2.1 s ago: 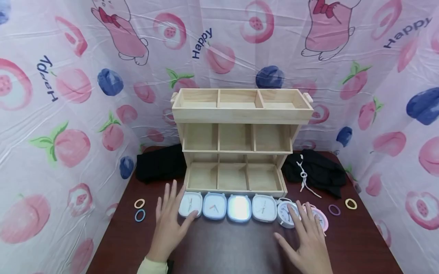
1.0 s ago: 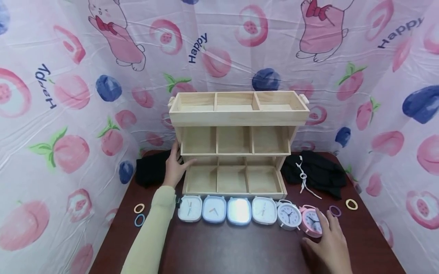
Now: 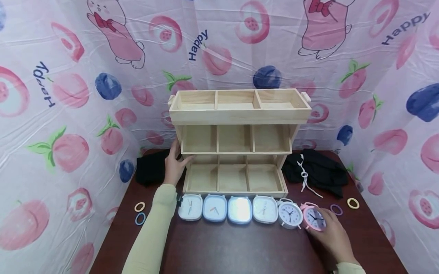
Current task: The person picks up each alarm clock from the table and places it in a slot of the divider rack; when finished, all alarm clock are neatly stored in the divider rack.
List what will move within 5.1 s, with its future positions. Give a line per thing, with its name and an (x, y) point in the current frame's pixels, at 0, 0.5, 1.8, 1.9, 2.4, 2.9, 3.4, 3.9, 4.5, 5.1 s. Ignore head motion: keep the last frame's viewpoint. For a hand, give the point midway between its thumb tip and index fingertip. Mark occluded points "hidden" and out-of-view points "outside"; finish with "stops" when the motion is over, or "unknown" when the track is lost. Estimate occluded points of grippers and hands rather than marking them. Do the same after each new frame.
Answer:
pink round alarm clock: (315, 218) (311, 197) (261, 180) stops
pale blue round alarm clock: (290, 214) (290, 214) (290, 214) (290, 214) (290, 214) (288, 214) (291, 217) (296, 225) (292, 202) (246, 178)
right hand: (315, 219) (313, 198) (263, 183) (263, 183) (277, 196) (287, 215) (290, 218) (296, 225) (296, 203) (249, 179)

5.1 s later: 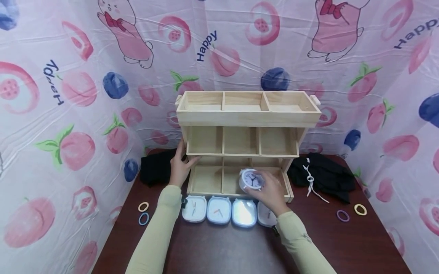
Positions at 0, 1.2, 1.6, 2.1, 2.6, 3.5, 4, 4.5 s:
pale blue round alarm clock: (251, 180) (239, 184) stops
white square alarm clock: (267, 215) (267, 215) (267, 215) (270, 213) (271, 218) (276, 220) (245, 192) (214, 178)
right hand: (254, 181) (248, 188) (271, 205) (274, 216) (275, 218) (280, 221) (249, 198) (218, 183)

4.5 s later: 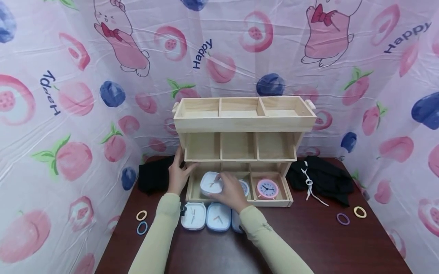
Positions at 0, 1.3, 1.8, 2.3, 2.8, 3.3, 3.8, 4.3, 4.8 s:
blue square alarm clock: (237, 221) (237, 221) (241, 219) (246, 224) (252, 229) (256, 218) (275, 160) (273, 145) (272, 145)
right hand: (216, 188) (227, 199) (242, 221) (248, 227) (254, 232) (261, 224) (280, 170) (276, 146) (273, 149)

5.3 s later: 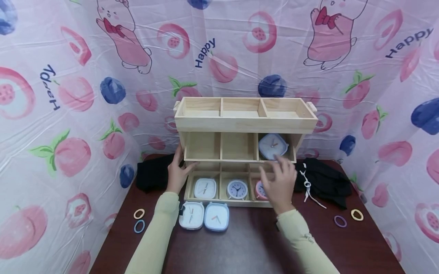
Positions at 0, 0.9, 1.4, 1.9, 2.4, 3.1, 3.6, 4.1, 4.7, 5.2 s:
blue square alarm clock: (217, 218) (215, 217) (218, 219) (227, 228) (233, 197) (238, 145) stops
right hand: (266, 166) (215, 220) (219, 221) (230, 230) (235, 201) (239, 150) (237, 152) (237, 153) (236, 168) (204, 211)

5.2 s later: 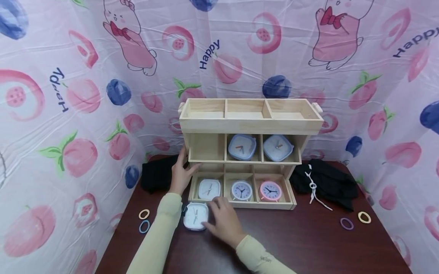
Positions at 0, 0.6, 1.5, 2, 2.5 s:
white square alarm clock: (196, 216) (195, 216) (207, 212) (206, 159) (205, 145)
right hand: (208, 212) (196, 218) (211, 212) (210, 161) (208, 150)

